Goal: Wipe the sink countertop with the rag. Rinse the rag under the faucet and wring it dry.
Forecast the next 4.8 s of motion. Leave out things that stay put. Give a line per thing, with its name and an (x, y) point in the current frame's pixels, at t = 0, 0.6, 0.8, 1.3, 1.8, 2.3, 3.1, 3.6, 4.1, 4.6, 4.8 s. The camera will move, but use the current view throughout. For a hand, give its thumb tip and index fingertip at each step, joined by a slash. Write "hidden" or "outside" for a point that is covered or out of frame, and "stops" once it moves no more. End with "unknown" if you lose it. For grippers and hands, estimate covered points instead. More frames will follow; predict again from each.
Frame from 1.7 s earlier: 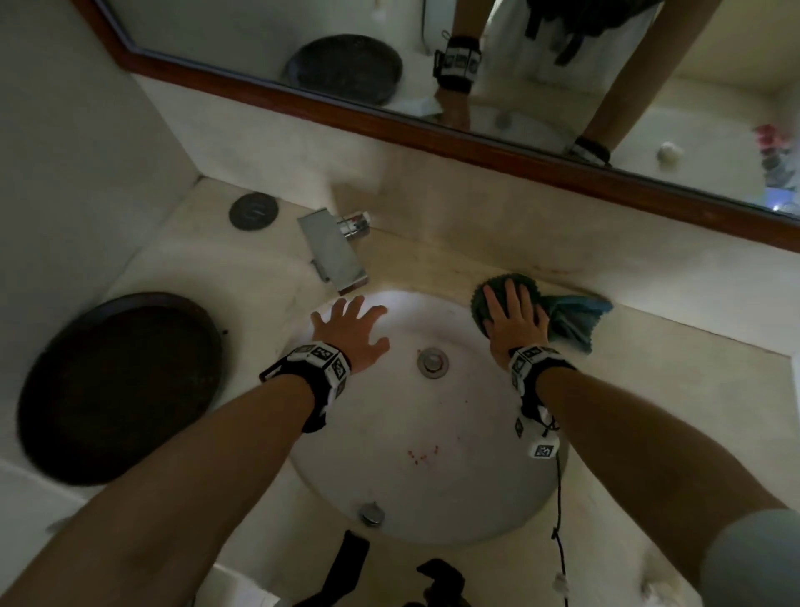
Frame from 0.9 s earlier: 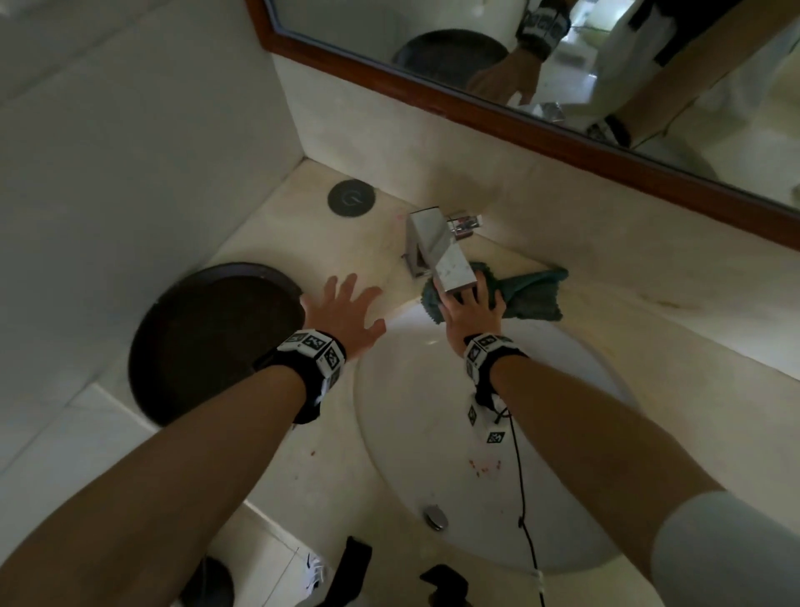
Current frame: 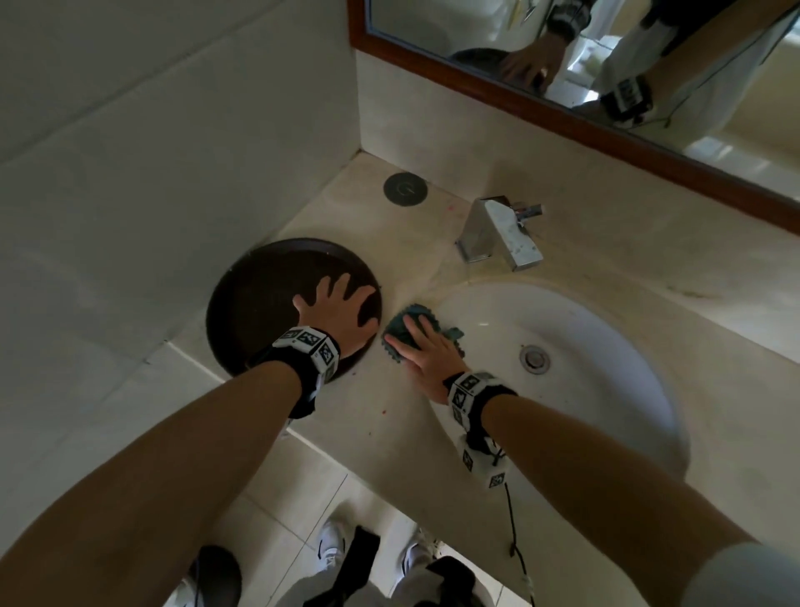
dark green rag: (416, 332) (413, 317) (411, 336) (409, 425) (410, 394) (404, 373) (415, 437) (407, 355) (435, 405) (501, 407) (523, 381)
left hand: (375, 317)/(370, 285) (358, 327)/(354, 293) (363, 331)/(362, 298) (365, 361)/(368, 325) (379, 347)/(381, 312) (356, 335)/(357, 303) (366, 362)/(372, 325) (374, 340)/(376, 307) (409, 350)/(414, 317) (480, 365)/(486, 333) (510, 352)/(506, 331)
right hand: (404, 356)/(388, 333) (391, 338)/(388, 308) (386, 362)/(382, 330) (365, 442)/(367, 419) (370, 411)/(369, 380) (359, 389)/(361, 357) (368, 449)/(361, 418) (385, 374)/(385, 345) (433, 408)/(431, 391) (510, 357)/(504, 358) (531, 336)/(524, 339)

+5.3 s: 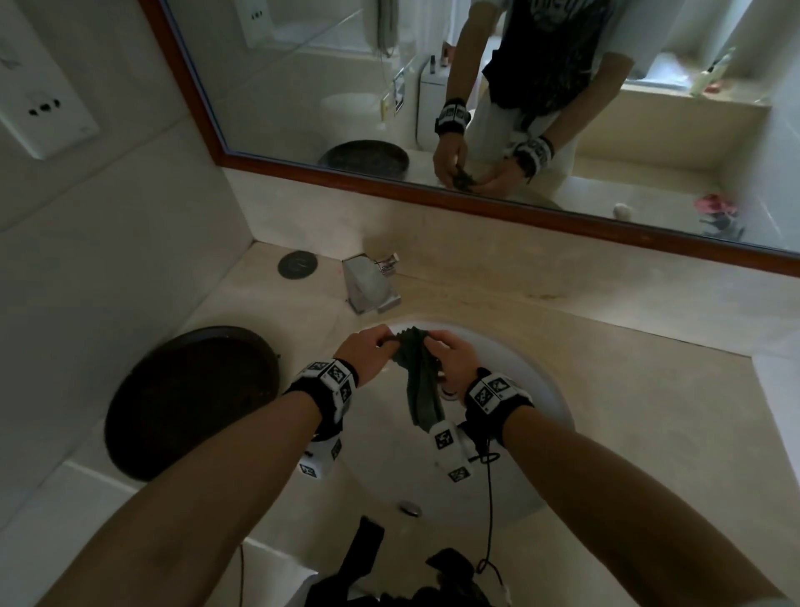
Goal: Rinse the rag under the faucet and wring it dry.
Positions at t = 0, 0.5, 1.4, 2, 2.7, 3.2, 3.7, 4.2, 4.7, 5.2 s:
dark green rag: (420, 374) (384, 356) (378, 354) (383, 362) (388, 359) (395, 359) (374, 350) (354, 356) (412, 351) (421, 341)
left hand: (395, 342)/(393, 350) (375, 327)/(379, 331) (368, 321)/(371, 324) (389, 324)/(386, 329) (393, 336)/(390, 335) (374, 316)/(373, 321) (347, 311)/(346, 318) (312, 317)/(310, 325) (377, 320)/(376, 325) (377, 312)/(378, 328)
right hand: (425, 340)/(417, 339) (401, 290)/(401, 303) (396, 253)/(394, 284) (390, 357)/(390, 353) (412, 332)/(403, 335) (401, 351)/(399, 342) (410, 320)/(407, 332) (383, 340)/(384, 342) (443, 311)/(450, 318) (446, 313)/(457, 314)

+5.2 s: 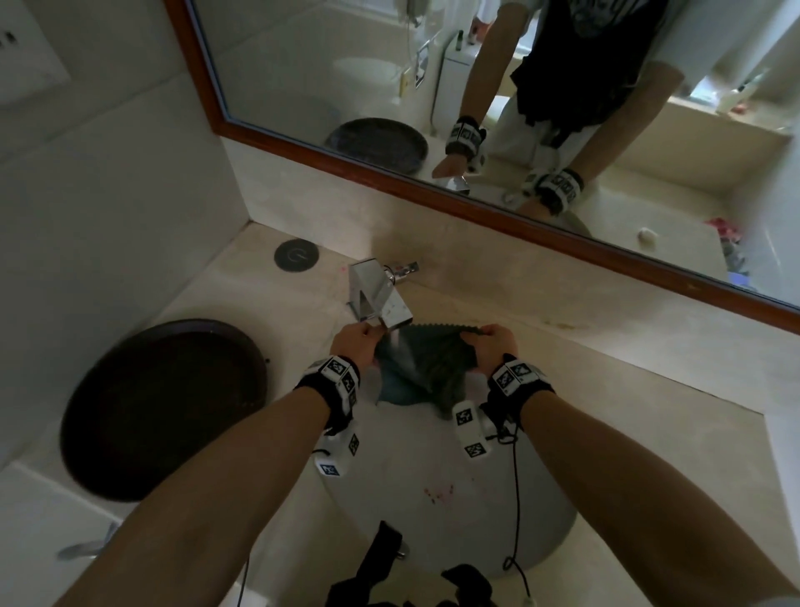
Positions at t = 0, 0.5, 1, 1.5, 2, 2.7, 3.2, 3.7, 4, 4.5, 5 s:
dark green rag: (426, 363) (356, 378) (406, 363) (397, 347) (387, 341) (404, 401) (423, 387) (431, 379) (439, 378) (440, 382) (450, 386)
left hand: (382, 327)/(381, 343) (331, 344)/(327, 359) (378, 332)/(378, 342) (364, 327)/(365, 335) (357, 325)/(361, 333) (394, 365)/(392, 371) (420, 363)/(424, 362) (441, 405)/(438, 375) (449, 379)/(443, 372) (456, 375)/(451, 383) (440, 412)/(437, 409)
right hand: (456, 333)/(468, 336) (375, 343)/(376, 346) (436, 320)/(433, 323) (422, 291)/(424, 272) (415, 277)/(406, 269) (421, 363)/(419, 352) (423, 367)/(452, 330) (439, 361)/(445, 335) (460, 354)/(459, 337) (461, 341)/(448, 358) (487, 344)/(491, 372)

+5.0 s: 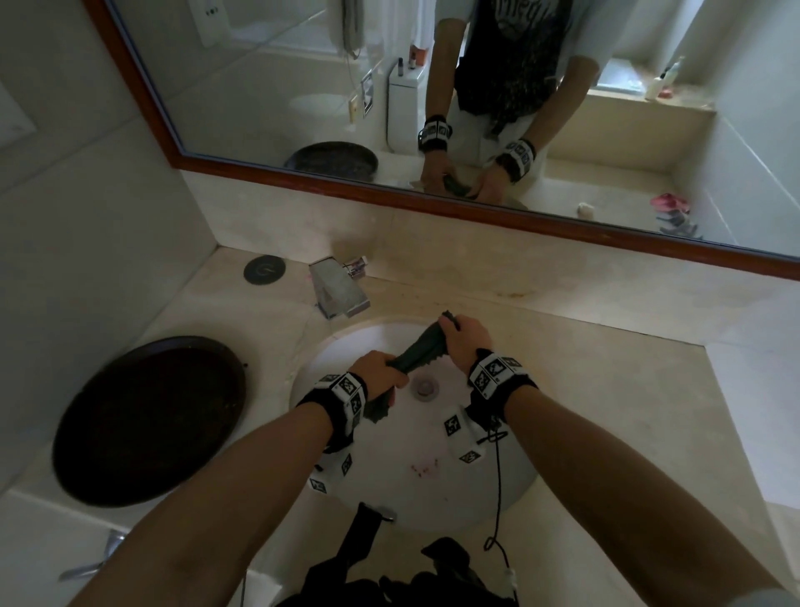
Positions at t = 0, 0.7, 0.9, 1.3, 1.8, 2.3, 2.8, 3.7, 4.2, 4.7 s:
dark green rag: (412, 357) (414, 358) (404, 354) (413, 351) (410, 349) (433, 353) (404, 341) (413, 349) (418, 351) (425, 361)
left hand: (406, 380)/(405, 380) (421, 322)/(414, 349) (417, 329)/(410, 361) (414, 333)/(403, 369) (396, 341)/(389, 336) (416, 329)/(407, 351) (405, 313)/(409, 339) (396, 336)/(397, 319) (407, 340)/(390, 349) (395, 346)/(390, 346)
right hand: (441, 315)/(447, 339) (431, 317)/(414, 355) (421, 323)/(418, 344) (416, 319)/(420, 354) (421, 339)/(430, 320) (422, 318)/(418, 343) (422, 326)/(424, 327) (412, 337)/(417, 349) (412, 337)/(420, 357) (428, 359)/(423, 354)

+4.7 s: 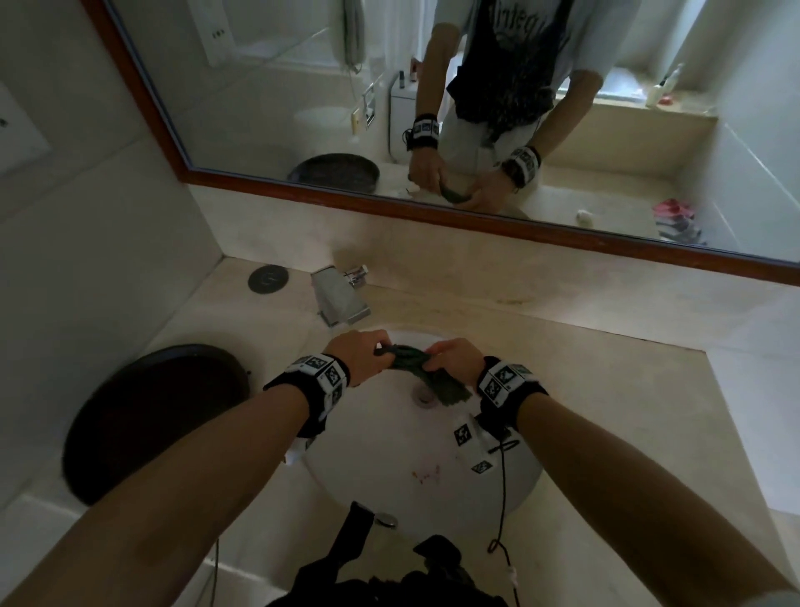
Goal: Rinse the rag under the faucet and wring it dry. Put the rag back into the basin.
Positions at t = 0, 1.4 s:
dark green rag: (424, 368) (172, 404)
left hand: (393, 352)/(389, 353) (138, 412)/(127, 411)
right hand: (426, 366)/(421, 361) (179, 388)/(190, 382)

